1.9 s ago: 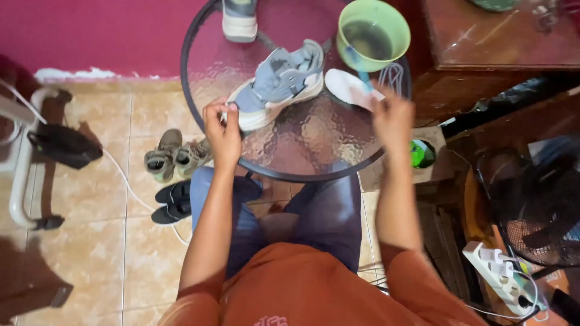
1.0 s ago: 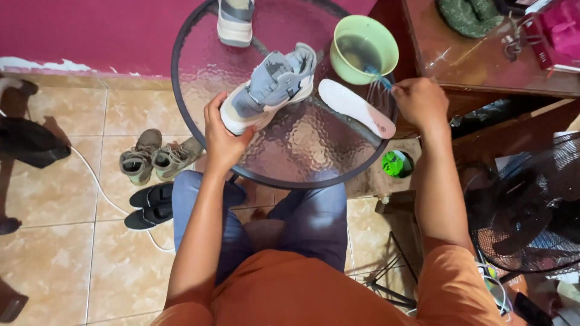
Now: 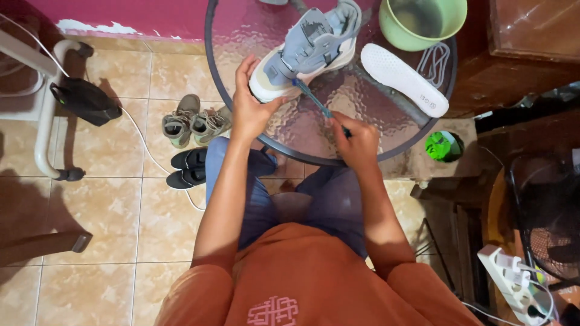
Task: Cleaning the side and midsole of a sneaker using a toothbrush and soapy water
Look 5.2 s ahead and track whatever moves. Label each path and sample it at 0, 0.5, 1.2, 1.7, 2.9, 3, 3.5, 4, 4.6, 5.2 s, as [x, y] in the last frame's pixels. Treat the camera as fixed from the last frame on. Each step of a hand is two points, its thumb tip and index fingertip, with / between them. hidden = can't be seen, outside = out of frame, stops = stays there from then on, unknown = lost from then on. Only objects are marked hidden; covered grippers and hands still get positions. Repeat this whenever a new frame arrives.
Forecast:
blue toothbrush: [322, 107] [321, 104] [322, 87] [326, 82] [321, 78] [328, 78] [317, 80] [295, 83] [274, 73] [279, 74]
left hand: [287, 97]/[253, 56] [285, 98]/[249, 54] [276, 93]/[242, 37] [277, 93]/[244, 37] [276, 93]/[244, 37] [276, 92]/[245, 38] [279, 90]/[246, 37] [281, 91]/[241, 38] [281, 92]/[236, 39] [280, 93]/[233, 37]
right hand: [333, 120]/[329, 114] [330, 118]/[330, 112] [338, 91]/[338, 104] [343, 83]/[339, 86] [337, 76]/[338, 73] [344, 79]/[344, 77] [332, 81]/[331, 83] [307, 85]/[308, 84] [290, 84]/[294, 89] [296, 87]/[303, 95]

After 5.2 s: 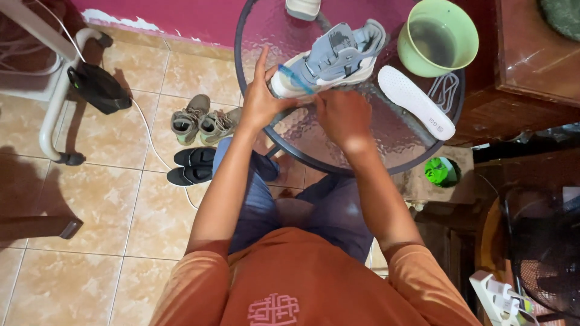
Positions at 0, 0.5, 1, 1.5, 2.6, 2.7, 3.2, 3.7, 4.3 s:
blue toothbrush: [302, 83] [300, 100] [294, 98] [301, 97] [464, 69] [465, 72] [470, 79] [392, 96] [379, 96]
left hand: [301, 101]/[264, 44] [302, 100]/[263, 46] [305, 102]/[252, 43] [307, 103]/[253, 43] [290, 89]/[275, 64] [290, 85]/[273, 63] [292, 85]/[273, 62] [301, 89]/[268, 59] [286, 85]/[267, 64]
right hand: [317, 97]/[321, 106] [312, 109]/[320, 121] [309, 107]/[322, 114] [314, 108]/[323, 114] [478, 72]/[486, 75] [477, 76]/[483, 78] [481, 92]/[488, 95] [397, 116]/[396, 113] [379, 117]/[380, 112]

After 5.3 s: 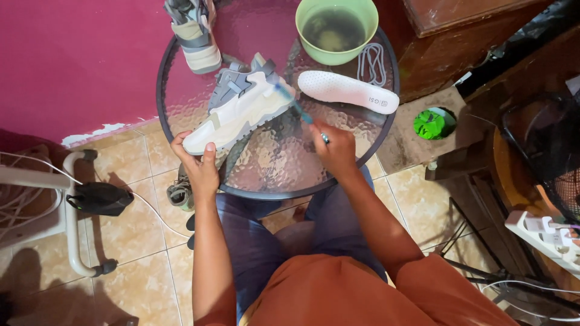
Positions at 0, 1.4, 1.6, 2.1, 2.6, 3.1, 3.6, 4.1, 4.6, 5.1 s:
blue toothbrush: [301, 110] [302, 111] [291, 124] [287, 122] [278, 126] [274, 127] [273, 130] [262, 142] [260, 144] [240, 156]
left hand: [211, 143]/[188, 134] [210, 142]/[187, 135] [209, 141]/[186, 134] [209, 136]/[185, 132] [211, 135]/[186, 131] [211, 135]/[186, 131] [212, 136]/[186, 131] [233, 141]/[188, 132] [231, 141]/[189, 134] [228, 143]/[190, 133]
right hand: [312, 129]/[311, 126] [313, 128]/[311, 125] [304, 140]/[303, 136] [298, 141]/[296, 137] [289, 143]/[290, 138] [283, 147]/[284, 141] [284, 150]/[283, 145] [273, 160]/[272, 151] [272, 160]/[270, 152] [250, 173]/[251, 162]

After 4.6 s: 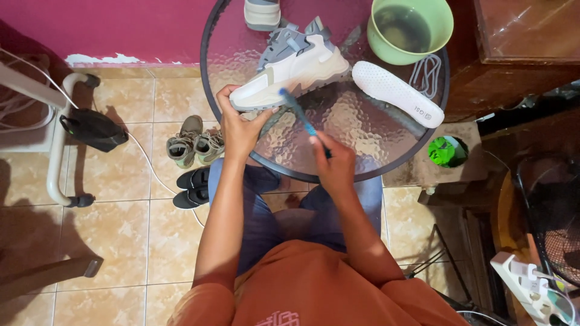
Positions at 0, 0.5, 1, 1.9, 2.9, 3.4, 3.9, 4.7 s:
blue toothbrush: [304, 121] [283, 127] [268, 127] [304, 103] [299, 99] [282, 114] [273, 117] [310, 111]
right hand: [313, 141]/[312, 132] [287, 147]/[292, 136] [276, 146]/[278, 137] [321, 107]/[323, 102] [312, 113]/[315, 106] [296, 124]/[299, 118] [290, 129]/[291, 120] [323, 126]/[324, 121]

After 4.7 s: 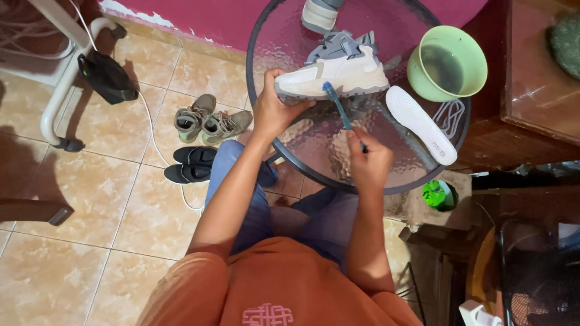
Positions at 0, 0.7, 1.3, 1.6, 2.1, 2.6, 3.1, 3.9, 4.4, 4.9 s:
blue toothbrush: [343, 116] [326, 119] [313, 122] [315, 119] [343, 121] [333, 124] [351, 115] [352, 115] [335, 120] [351, 111]
right hand: [351, 133]/[352, 130] [328, 136]/[329, 129] [317, 137]/[320, 132] [321, 136]/[323, 131] [345, 142]/[346, 138] [337, 142]/[336, 137] [353, 135]/[355, 131] [355, 136]/[357, 132] [338, 139]/[340, 135] [354, 132]/[355, 129]

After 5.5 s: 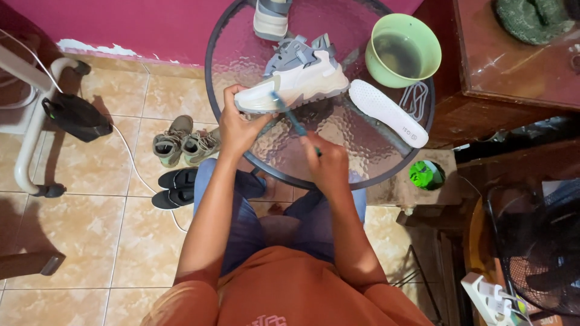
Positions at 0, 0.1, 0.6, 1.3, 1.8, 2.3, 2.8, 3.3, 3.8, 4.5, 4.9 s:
blue toothbrush: [295, 122] [303, 117] [301, 119] [281, 117] [296, 122] [307, 101] [307, 98] [284, 104] [271, 109] [274, 115] [275, 119]
right hand: [304, 139]/[305, 135] [312, 135]/[311, 132] [308, 139]/[312, 136] [291, 136]/[294, 132] [305, 135]/[310, 133] [319, 109]/[320, 106] [321, 105]/[321, 98] [296, 106]/[297, 100] [289, 114]/[291, 107] [295, 124]/[298, 119] [294, 127]/[297, 125]

